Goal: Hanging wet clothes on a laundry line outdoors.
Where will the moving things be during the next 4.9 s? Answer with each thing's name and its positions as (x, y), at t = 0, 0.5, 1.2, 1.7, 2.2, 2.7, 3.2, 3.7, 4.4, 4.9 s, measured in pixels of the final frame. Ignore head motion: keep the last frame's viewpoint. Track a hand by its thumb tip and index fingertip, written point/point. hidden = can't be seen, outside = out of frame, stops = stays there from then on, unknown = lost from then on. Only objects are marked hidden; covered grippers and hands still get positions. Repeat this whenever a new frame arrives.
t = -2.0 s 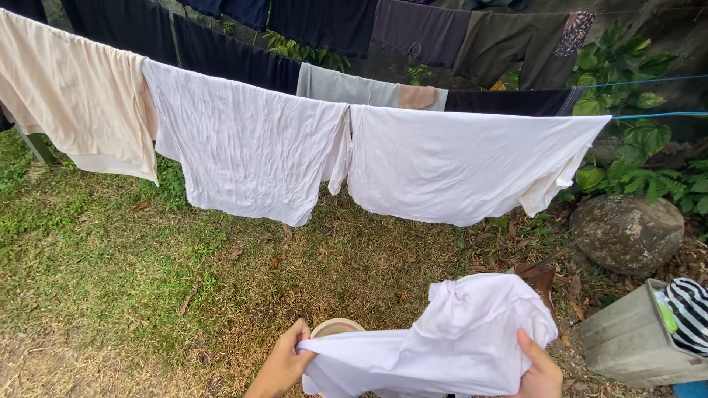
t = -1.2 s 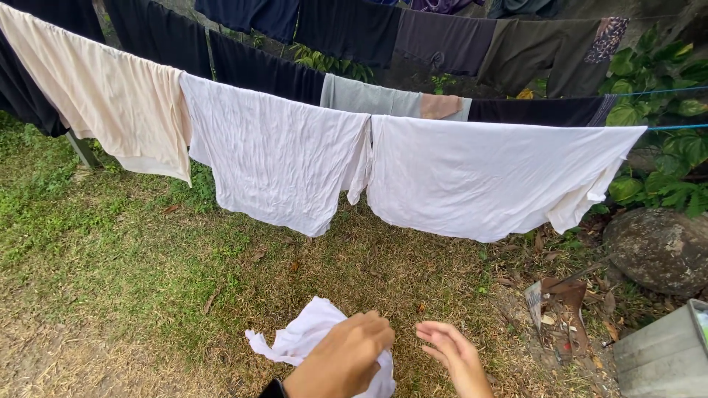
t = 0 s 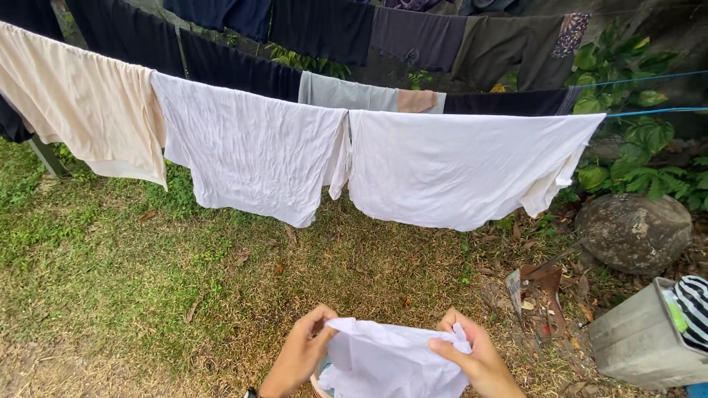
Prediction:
white wet shirt: (393, 359) (360, 331) (363, 347) (352, 364) (316, 287) (308, 326) (343, 375) (375, 365) (370, 332) (433, 355)
left hand: (338, 330)/(340, 330) (330, 294)/(326, 287) (307, 349)/(320, 359) (324, 315)/(332, 322) (279, 274)/(300, 265) (249, 288)/(270, 279) (295, 375)/(297, 351) (361, 357)/(360, 347) (253, 323)/(234, 303) (359, 344)/(358, 338)
right hand: (435, 345)/(445, 341) (430, 326)/(424, 316) (370, 316)/(366, 298) unknown

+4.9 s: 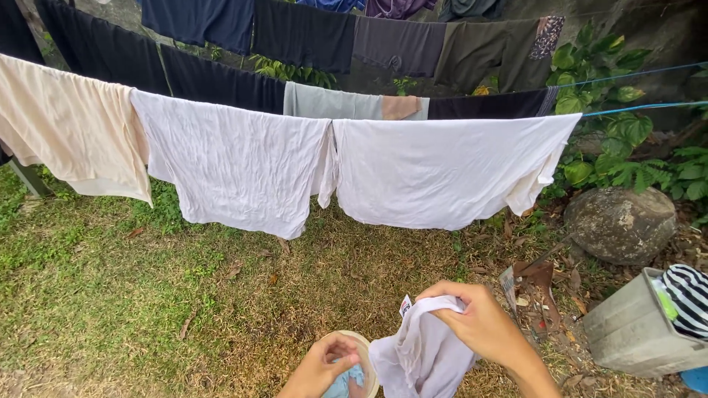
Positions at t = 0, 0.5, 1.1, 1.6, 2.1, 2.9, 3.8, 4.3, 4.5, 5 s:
white wet shirt: (426, 356) (401, 338) (340, 297) (361, 326) (367, 319) (342, 342) (358, 303) (327, 318) (337, 321) (349, 306)
left hand: (354, 351)/(352, 344) (337, 293)/(340, 293) (270, 251)/(253, 256) (303, 269)/(310, 282) (373, 348)/(364, 287) (321, 332)/(328, 313) (313, 267)/(309, 256) (318, 265)/(330, 269) (330, 273)/(343, 270) (253, 267)/(259, 258)
right hand: (426, 308)/(417, 304) (445, 316)/(436, 293) (452, 268)/(436, 261) (408, 291)/(400, 306) (379, 326)/(361, 336) (367, 337)/(381, 325) (400, 281)/(411, 277) (359, 290)/(352, 254) (349, 297)/(340, 266) (435, 258)/(436, 255)

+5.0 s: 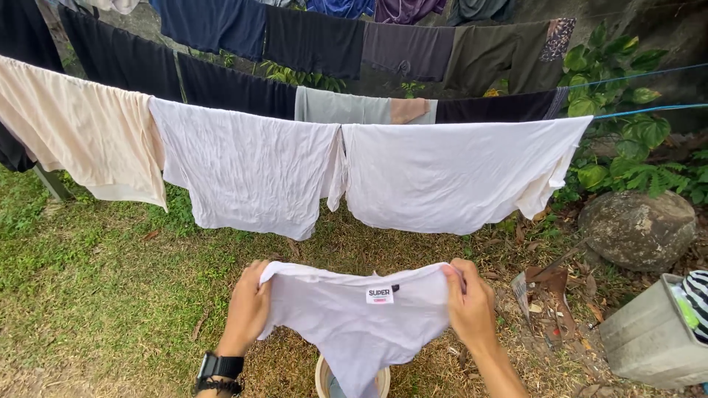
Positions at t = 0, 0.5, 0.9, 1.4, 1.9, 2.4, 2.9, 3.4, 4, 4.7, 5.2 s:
white wet shirt: (360, 315) (364, 317) (356, 333) (361, 347) (332, 347) (350, 340) (347, 336) (350, 340) (345, 331) (357, 334) (358, 321)
left hand: (268, 273)/(274, 264) (259, 279)/(265, 278) (304, 279)/(298, 309) (342, 329)/(360, 307) (323, 323)/(344, 310) (294, 320)/(289, 315) (307, 307)/(304, 306) (314, 333)/(322, 301) (320, 317)/(308, 300) (378, 342)/(357, 300) (367, 313)/(367, 282)
right hand: (447, 271)/(448, 268) (455, 306)/(480, 312) (410, 303)/(410, 310) (384, 310)/(370, 313) (360, 356)/(361, 334) (398, 305)/(392, 297) (407, 310)/(396, 294) (398, 317)/(386, 297) (377, 327)/(374, 309) (378, 334)/(373, 326) (388, 366)/(390, 301)

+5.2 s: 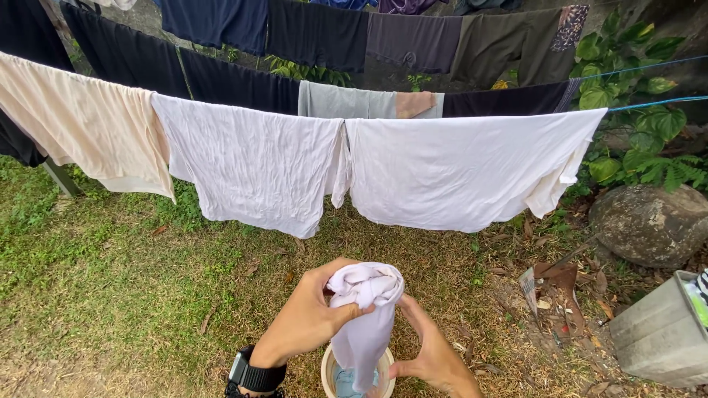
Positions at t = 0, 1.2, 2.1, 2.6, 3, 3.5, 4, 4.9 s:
white wet shirt: (363, 315) (322, 319) (374, 360) (378, 359) (378, 358) (360, 367) (362, 372) (312, 319)
left hand: (372, 307)/(372, 275) (281, 216)/(283, 214) (343, 352)/(351, 361) outside/(356, 332) (350, 380)/(359, 361) outside/(330, 295) (372, 389)/(367, 360) (345, 340)/(348, 327)
right hand: (395, 358)/(396, 293) (363, 382)/(320, 353) (360, 355)/(356, 332) (398, 341)/(380, 325) (385, 350)/(368, 337) (379, 360)/(363, 339) (361, 383)/(361, 372) (364, 385)/(338, 375)

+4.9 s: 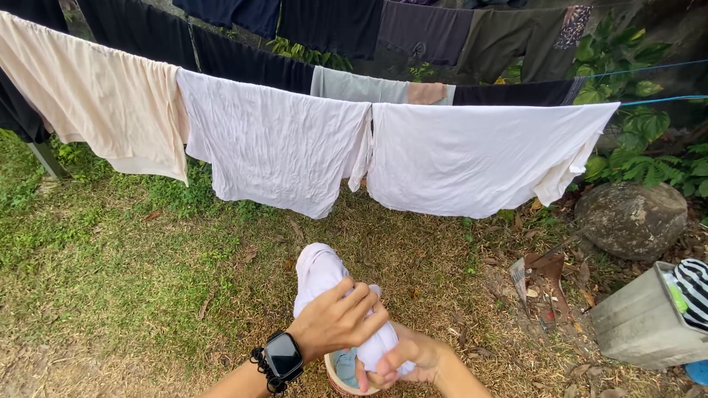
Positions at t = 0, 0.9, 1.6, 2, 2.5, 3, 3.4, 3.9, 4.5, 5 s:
white wet shirt: (337, 298) (346, 353) (378, 371) (372, 363) (329, 314) (339, 309) (347, 308) (333, 269) (318, 298) (326, 279)
left hand: (370, 318)/(373, 305) (357, 307)/(351, 305) (401, 337)/(399, 323) (399, 370)/(391, 378) (361, 339)/(360, 322) (371, 291)/(354, 300) (365, 276)/(363, 283) (338, 279)/(336, 278) (348, 319)/(356, 315) (350, 278)/(348, 291)
right hand: (390, 358)/(359, 351) (384, 303)/(389, 296) (375, 291)/(389, 282) (368, 323)/(392, 310) (378, 328)/(360, 275) (355, 366)/(339, 325) (327, 337)/(333, 326) (339, 321)/(341, 310) (322, 360)/(325, 304) (323, 335)/(331, 328)

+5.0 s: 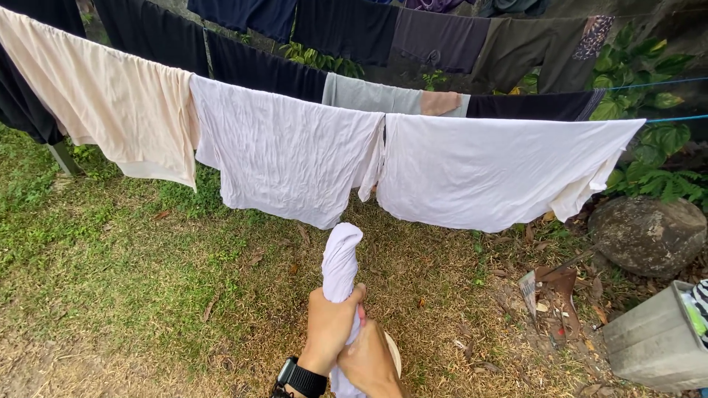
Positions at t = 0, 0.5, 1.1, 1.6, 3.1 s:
white wet shirt: (341, 287) (330, 298) (334, 293) (326, 276) (324, 279)
left hand: (365, 288)/(363, 301) (353, 282)/(349, 287) (381, 330)/(376, 321) (360, 293)/(357, 294) (355, 305)/(352, 303)
right hand: (336, 344)/(343, 337) (355, 385)/(353, 327) (350, 379)/(345, 347) (346, 338)/(349, 336) (342, 352)/(350, 348)

